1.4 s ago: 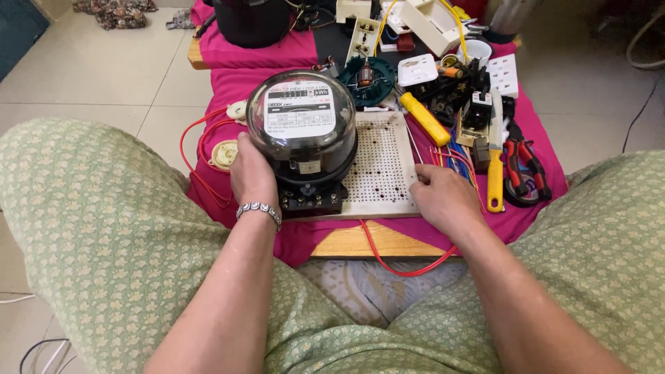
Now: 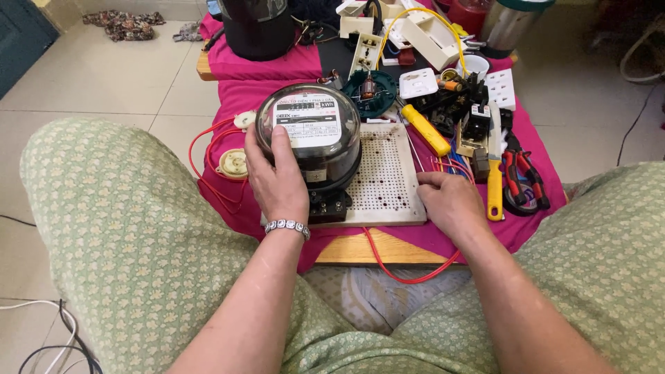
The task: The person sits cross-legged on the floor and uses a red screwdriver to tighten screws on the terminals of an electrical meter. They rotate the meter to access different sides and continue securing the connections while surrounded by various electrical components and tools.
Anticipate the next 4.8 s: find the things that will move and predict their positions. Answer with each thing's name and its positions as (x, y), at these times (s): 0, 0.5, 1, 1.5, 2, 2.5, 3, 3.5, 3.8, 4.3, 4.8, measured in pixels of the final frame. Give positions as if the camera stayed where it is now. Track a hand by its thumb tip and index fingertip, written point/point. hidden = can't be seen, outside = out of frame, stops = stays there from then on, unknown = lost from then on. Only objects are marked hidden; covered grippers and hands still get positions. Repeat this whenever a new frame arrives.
left hand: (278, 125)/(254, 124) (286, 129)/(253, 121) (284, 129)/(252, 121) (284, 129)/(252, 121) (286, 127)/(251, 109) (319, 136)/(313, 104) (408, 195)/(420, 171) (410, 221)/(410, 192) (412, 210)/(418, 184) (414, 200)/(421, 181) (395, 175)/(403, 160)
right hand: (427, 193)/(416, 181) (427, 193)/(415, 181) (427, 197)/(418, 187) (424, 196)/(417, 187) (426, 196)/(417, 186) (411, 194)/(415, 180) (422, 183)/(419, 173) (456, 139)/(462, 137) (459, 146)/(463, 144) (458, 135)/(459, 135) (440, 134)/(451, 124)

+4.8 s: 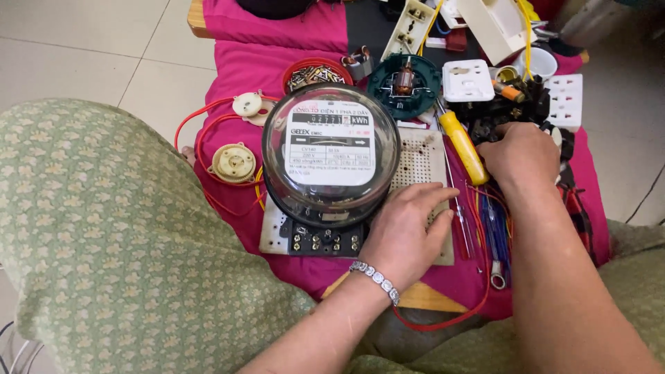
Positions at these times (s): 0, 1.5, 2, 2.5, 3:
black rectangular switch base: hidden (521, 126) (445, 206) (435, 211) (435, 212)
left hand: (444, 216)/(454, 196) (454, 250)/(461, 240) (409, 264)/(391, 220) (410, 271)/(396, 220) (409, 270)/(404, 221)
right hand: (486, 151)/(500, 138) (545, 153)/(545, 131) (459, 245)/(457, 208) (447, 260)/(449, 226) (448, 257)/(451, 229)

